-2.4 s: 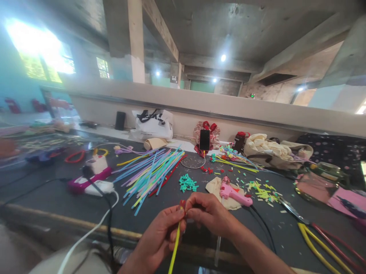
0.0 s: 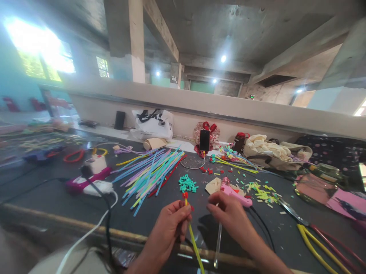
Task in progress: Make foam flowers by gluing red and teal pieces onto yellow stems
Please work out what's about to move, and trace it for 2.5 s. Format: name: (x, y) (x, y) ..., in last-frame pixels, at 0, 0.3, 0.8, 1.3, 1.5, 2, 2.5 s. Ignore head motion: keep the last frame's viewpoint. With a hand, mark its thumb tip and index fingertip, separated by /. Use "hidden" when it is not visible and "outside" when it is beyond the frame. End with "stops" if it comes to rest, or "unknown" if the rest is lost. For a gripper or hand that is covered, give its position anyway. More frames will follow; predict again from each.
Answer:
yellow stem with red flower bud: (188, 218) (191, 219) (191, 221) (191, 220) (190, 220) (194, 214) (215, 201)
pink hot glue gun: (233, 193) (233, 193) (233, 193) (230, 191) (228, 190) (232, 182) (236, 180)
left hand: (193, 205)/(191, 215) (196, 203)/(192, 211) (194, 205)/(192, 215) (196, 206)/(192, 217) (196, 207)/(192, 218) (201, 201)/(200, 210) (220, 181)/(220, 181)
right hand: (211, 205)/(210, 206) (250, 184)/(255, 194) (246, 187)/(246, 191) (235, 197)/(233, 189) (233, 196)/(234, 194) (236, 187)/(235, 183) (241, 188)/(237, 184)

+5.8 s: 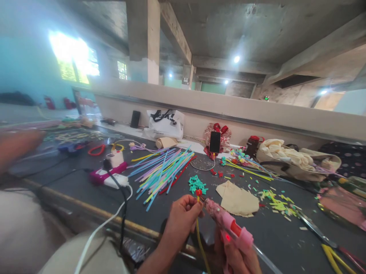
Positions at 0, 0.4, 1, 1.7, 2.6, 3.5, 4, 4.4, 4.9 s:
yellow stem with red flower bud: (197, 218) (198, 218) (188, 213) (199, 223) (208, 221) (209, 221) (206, 214) (204, 208) (211, 216)
pink hot glue gun: hidden (235, 227) (235, 198) (248, 203) stops
left hand: (201, 204)/(199, 210) (202, 204)/(199, 211) (195, 199)/(194, 208) (208, 210)/(205, 219) (206, 223)/(204, 237) (205, 223)/(205, 236) (206, 216)/(204, 229) (204, 211)/(206, 220) (207, 221)/(210, 231)

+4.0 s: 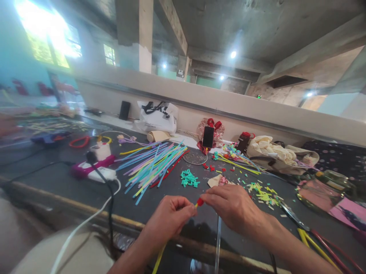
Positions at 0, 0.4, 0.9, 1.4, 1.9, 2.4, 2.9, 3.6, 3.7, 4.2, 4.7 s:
yellow stem with red flower bud: (196, 206) (195, 201) (202, 208) (202, 208) (197, 212) (195, 213) (192, 213) (182, 205) (180, 206) (191, 216) (194, 212)
left hand: (197, 208)/(194, 220) (195, 203)/(197, 211) (198, 212)/(200, 222) (198, 213)/(199, 225) (200, 209)/(200, 207) (196, 209)/(193, 216) (194, 208)/(189, 212) (181, 199)/(181, 199) (180, 199)/(180, 200) (191, 213)/(184, 214) (195, 213)/(187, 210)
right hand: (211, 203)/(202, 204) (210, 202)/(205, 192) (206, 223)/(202, 199) (203, 214)/(200, 204) (201, 220)/(197, 211) (195, 221)/(191, 209) (199, 220)/(195, 190) (203, 197)/(197, 207) (198, 206)/(196, 203) (189, 227)/(191, 213) (192, 218)/(195, 213)

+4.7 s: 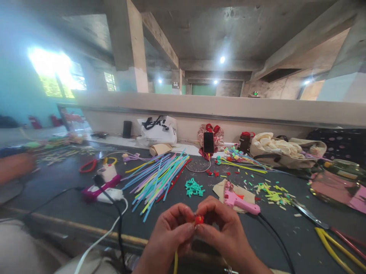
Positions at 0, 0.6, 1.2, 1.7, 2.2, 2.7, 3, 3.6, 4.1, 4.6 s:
yellow stem with red flower bud: (197, 222) (183, 216) (183, 217) (181, 217) (171, 213) (178, 215) (183, 206) (186, 203) (188, 211) (191, 217)
left hand: (197, 224)/(191, 222) (188, 210)/(188, 219) (186, 208)/(187, 216) (185, 207)/(186, 211) (176, 197)/(174, 194) (178, 199)/(178, 195) (182, 198)/(185, 195) (183, 207)/(184, 207) (189, 216)/(187, 214) (180, 209)/(185, 198)
right hand: (196, 229)/(198, 223) (195, 216)/(193, 203) (202, 199)/(210, 220) (198, 210)/(199, 209) (198, 203)/(192, 203) (197, 204)/(203, 219) (182, 207)/(183, 211) (187, 211)/(188, 221) (189, 219)/(189, 227) (195, 219)/(192, 234)

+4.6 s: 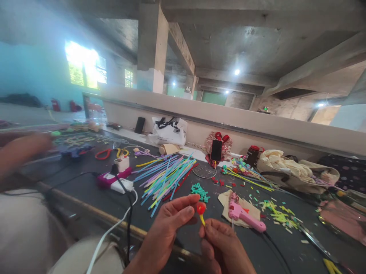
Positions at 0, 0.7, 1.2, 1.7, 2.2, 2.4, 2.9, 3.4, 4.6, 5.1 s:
yellow stem with red flower bud: (202, 219) (199, 227) (199, 227) (202, 223) (212, 233) (212, 234) (211, 233) (210, 226) (210, 229) (210, 234)
left hand: (194, 209)/(198, 200) (197, 223)/(200, 213) (198, 226)/(200, 214) (206, 222)/(208, 223) (214, 239)/(216, 245) (213, 239)/(214, 245) (211, 237)/(208, 238) (211, 231)/(207, 235) (210, 228)/(207, 238) (213, 234)/(207, 245)
right hand: (206, 222)/(202, 236) (204, 233)/(200, 248) (204, 234)/(199, 249) (201, 230)/(192, 244) (216, 244)/(210, 223) (215, 242)/(209, 232) (214, 234)/(213, 232) (212, 237)/(210, 214) (213, 240)/(209, 211) (216, 239)/(211, 236)

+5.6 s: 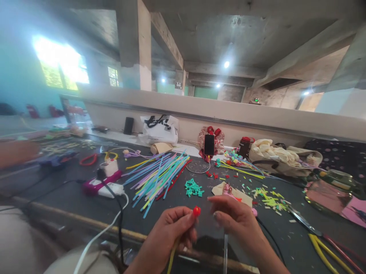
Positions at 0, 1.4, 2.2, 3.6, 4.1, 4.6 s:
yellow stem with red flower bud: (193, 217) (200, 226) (202, 225) (194, 216) (196, 219) (191, 220)
left hand: (195, 215)/(195, 226) (201, 223)/(200, 242) (204, 227)/(199, 230) (195, 216)/(196, 230) (196, 219)/(195, 235) (192, 218)/(191, 236)
right hand: (214, 216)/(208, 203) (205, 237)/(199, 215) (207, 222)/(204, 222) (200, 224)/(196, 205) (199, 222)/(196, 212) (206, 226)/(201, 197)

